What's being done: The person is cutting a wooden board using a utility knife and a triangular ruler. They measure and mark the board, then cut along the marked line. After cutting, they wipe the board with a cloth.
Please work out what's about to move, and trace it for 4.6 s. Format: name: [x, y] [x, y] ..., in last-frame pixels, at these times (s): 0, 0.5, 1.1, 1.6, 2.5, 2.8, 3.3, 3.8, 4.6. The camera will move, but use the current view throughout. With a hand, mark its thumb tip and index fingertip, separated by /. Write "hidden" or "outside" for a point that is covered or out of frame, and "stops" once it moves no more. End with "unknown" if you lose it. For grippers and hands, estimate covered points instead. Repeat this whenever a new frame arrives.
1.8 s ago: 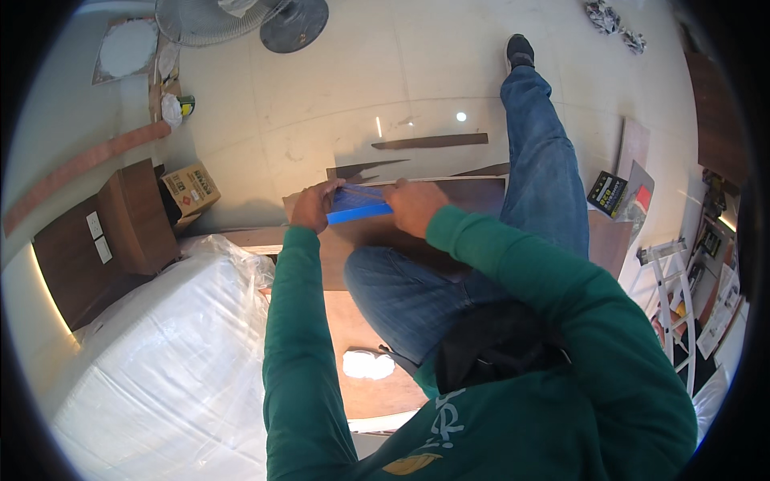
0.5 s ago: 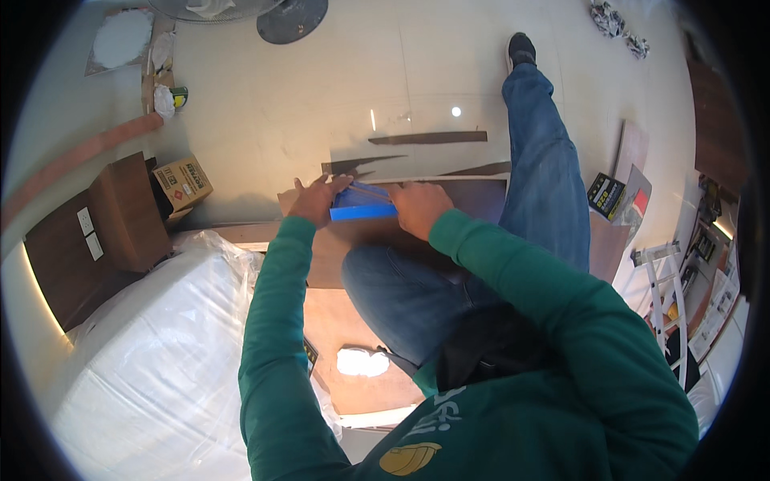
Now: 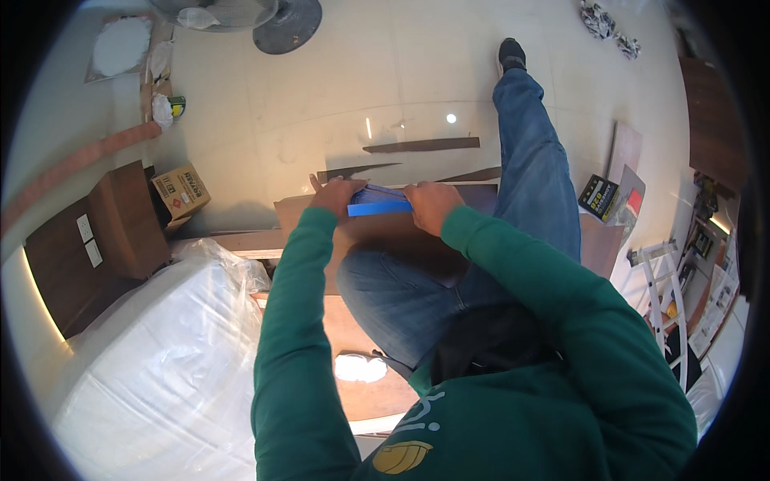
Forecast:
blue triangular ruler: [378, 201] [362, 203] [374, 201] [400, 200] [416, 200] [422, 199] [446, 202] [465, 197] [493, 148]
left hand: [349, 213]/[359, 182] [339, 214]/[347, 185] [347, 218]/[358, 184] [371, 219]/[383, 184] [381, 218]/[395, 180] [387, 215]/[402, 177] [412, 215]/[420, 179] [430, 205]/[436, 189] [451, 196]/[440, 166]
right hand: [416, 205]/[412, 198] [402, 207]/[398, 198] [413, 206]/[410, 198] [441, 207]/[438, 199] [457, 205]/[452, 198] [463, 203]/[459, 194] [484, 205]/[484, 195] [504, 198]/[502, 193] [530, 172]/[528, 165]

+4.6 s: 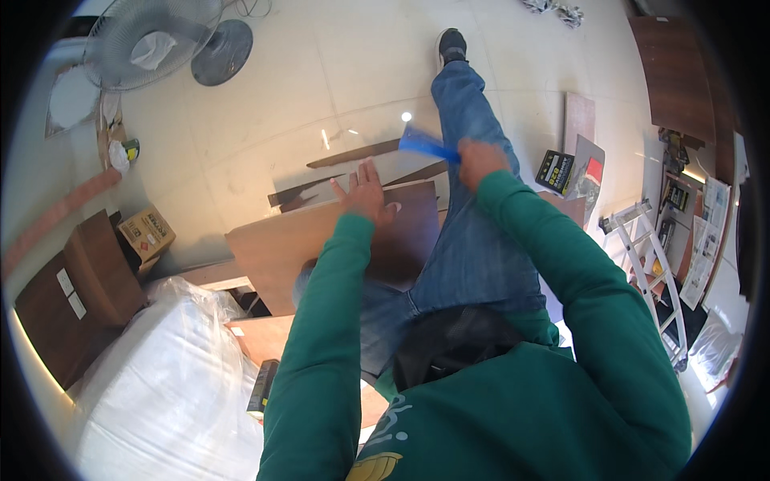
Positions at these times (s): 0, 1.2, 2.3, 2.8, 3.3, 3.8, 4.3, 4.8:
blue triangular ruler: [426, 144] [460, 90] [479, 96] [460, 104] stops
white cloth: hidden hidden [326, 379] [308, 201] [393, 187] [224, 227] [209, 202] [205, 213]
left hand: [392, 200]/[376, 172] [324, 204]/[317, 188] [320, 362]/[320, 362] [311, 209]/[309, 189] [369, 198]/[400, 179] [225, 225]/[231, 214] [201, 204]/[199, 189] [222, 225]/[214, 199]
right hand: [468, 162]/[466, 155] [488, 119]/[494, 104] [490, 120]/[504, 117] [484, 142]/[497, 123] stops

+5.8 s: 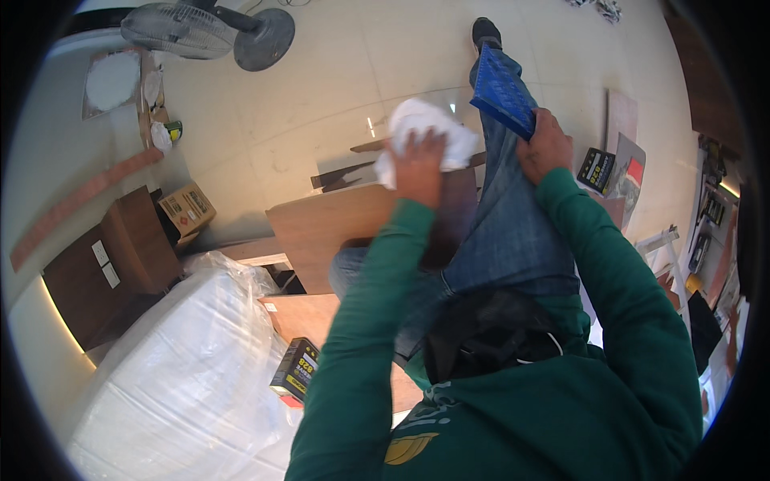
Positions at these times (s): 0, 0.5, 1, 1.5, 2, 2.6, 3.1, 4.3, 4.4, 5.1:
blue triangular ruler: [500, 94] [494, 94] stops
white cloth: [425, 139] [335, 183] [364, 179] [431, 167] [380, 175] [340, 217] [384, 239] stops
left hand: [435, 162]/[446, 140] [327, 202]/[345, 184] [350, 198]/[365, 182] [420, 178]/[433, 169] [374, 190]/[386, 176] [353, 253]/[358, 217] [396, 188]/[399, 176] [386, 171]/[384, 169] [381, 168]/[379, 166] [395, 183]/[394, 179]

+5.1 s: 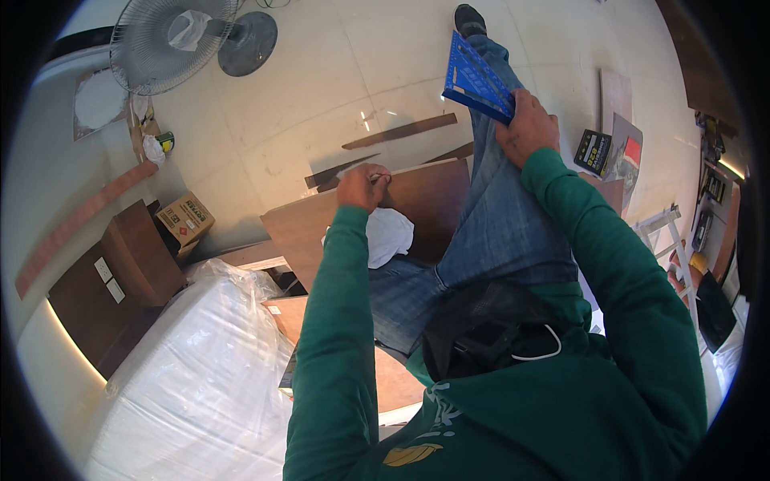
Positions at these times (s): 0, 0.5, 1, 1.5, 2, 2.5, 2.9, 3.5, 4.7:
blue triangular ruler: [474, 82] [475, 81] [474, 81] [479, 82] [476, 82] [477, 81] [478, 80] [479, 83] [429, 76]
white cloth: [383, 237] [383, 237] [383, 237] [383, 237] [383, 237] [369, 229] [401, 173] [226, 296] [396, 339]
left hand: [387, 179]/[385, 174] [389, 173]/[388, 167] [389, 173]/[389, 170] [296, 210]/[287, 197] [349, 212]/[343, 183] [392, 245]/[353, 207] [402, 185]/[416, 147] [225, 302]/[213, 291] [379, 272]/[353, 251]
right hand: [503, 118]/[516, 98] [502, 117]/[517, 98] [501, 118]/[514, 93] [506, 120]/[518, 94] [502, 118]/[516, 92] [500, 115]/[514, 89] [504, 116]/[517, 92] [504, 119]/[518, 95] [450, 121]/[468, 102]

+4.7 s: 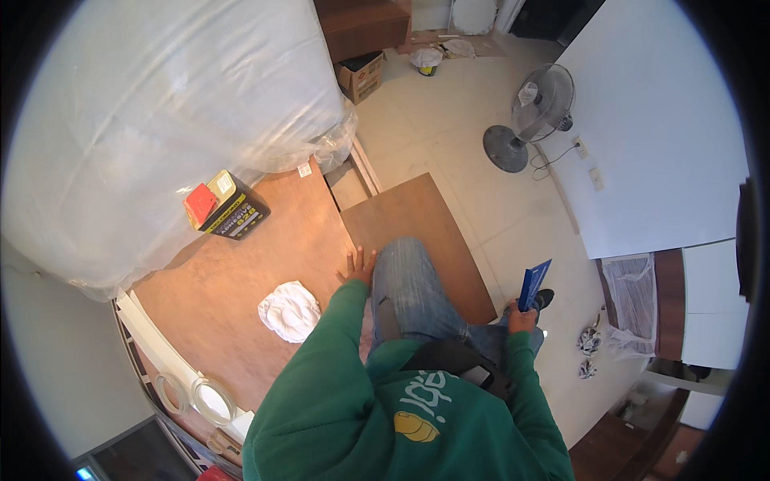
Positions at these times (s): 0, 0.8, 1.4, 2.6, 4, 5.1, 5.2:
blue triangular ruler: [533, 283] [521, 297] [491, 281] [495, 307] [524, 252] [706, 214] [707, 193]
brown laminated wooden board: [423, 247] [423, 247] [417, 256] [422, 271] [442, 227] [637, 184] [623, 188]
left hand: [359, 280]/[374, 252] [360, 276]/[372, 252] [371, 278]/[361, 253] [356, 213]/[345, 202] [353, 165]/[340, 172] [550, 199]/[528, 188] [528, 231]/[502, 220]
right hand: [511, 302]/[520, 309] [502, 305]/[507, 314] [476, 301]/[492, 306] [476, 312]/[473, 318] [506, 256]/[505, 263] [683, 213]/[684, 209] [684, 196]/[685, 192]

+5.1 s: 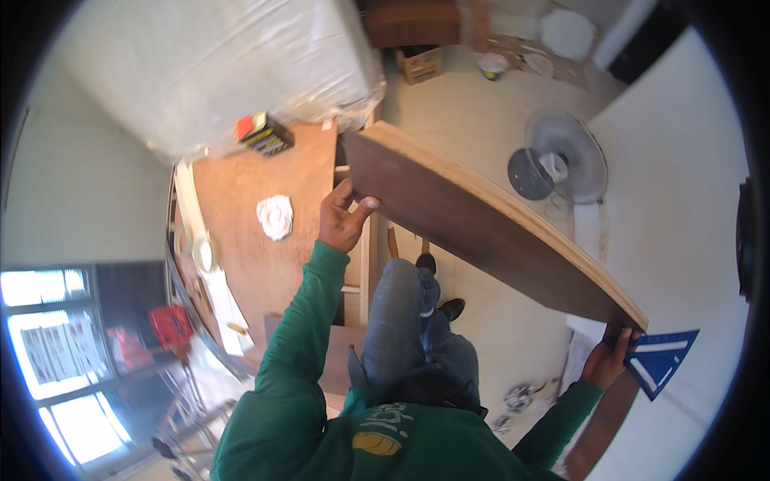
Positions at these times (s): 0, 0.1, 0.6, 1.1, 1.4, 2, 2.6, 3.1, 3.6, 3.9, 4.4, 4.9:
blue triangular ruler: [658, 358] [673, 334] [525, 84] [447, 57] [410, 66] [418, 73] [465, 116] [468, 173] [456, 175] [457, 181] [456, 185] [472, 213]
brown laminated wooden board: [491, 231] [473, 224] [368, 221] [404, 233] [413, 242] [438, 236] [404, 233] [373, 226] [373, 223] [373, 227] [371, 227] [377, 230]
left hand: [378, 198]/[374, 184] [362, 214]/[356, 200] [307, 281]/[309, 279] [356, 307]/[365, 319] [387, 328]/[389, 335] [408, 334]/[413, 343] [348, 284]/[351, 295] [316, 236]/[316, 245] [319, 234]/[316, 244] [318, 237]/[314, 246] [316, 238]/[295, 239] [371, 236]/[329, 224]
right hand: [627, 333]/[633, 330] [636, 312]/[643, 309] [506, 129]/[521, 126] [450, 91]/[462, 78] [421, 96]/[426, 88] [437, 103]/[439, 97] [464, 142]/[476, 139] [455, 190]/[466, 194] [445, 193]/[455, 196] [446, 199]/[454, 202] [443, 202]/[452, 206] [457, 231]/[468, 237]

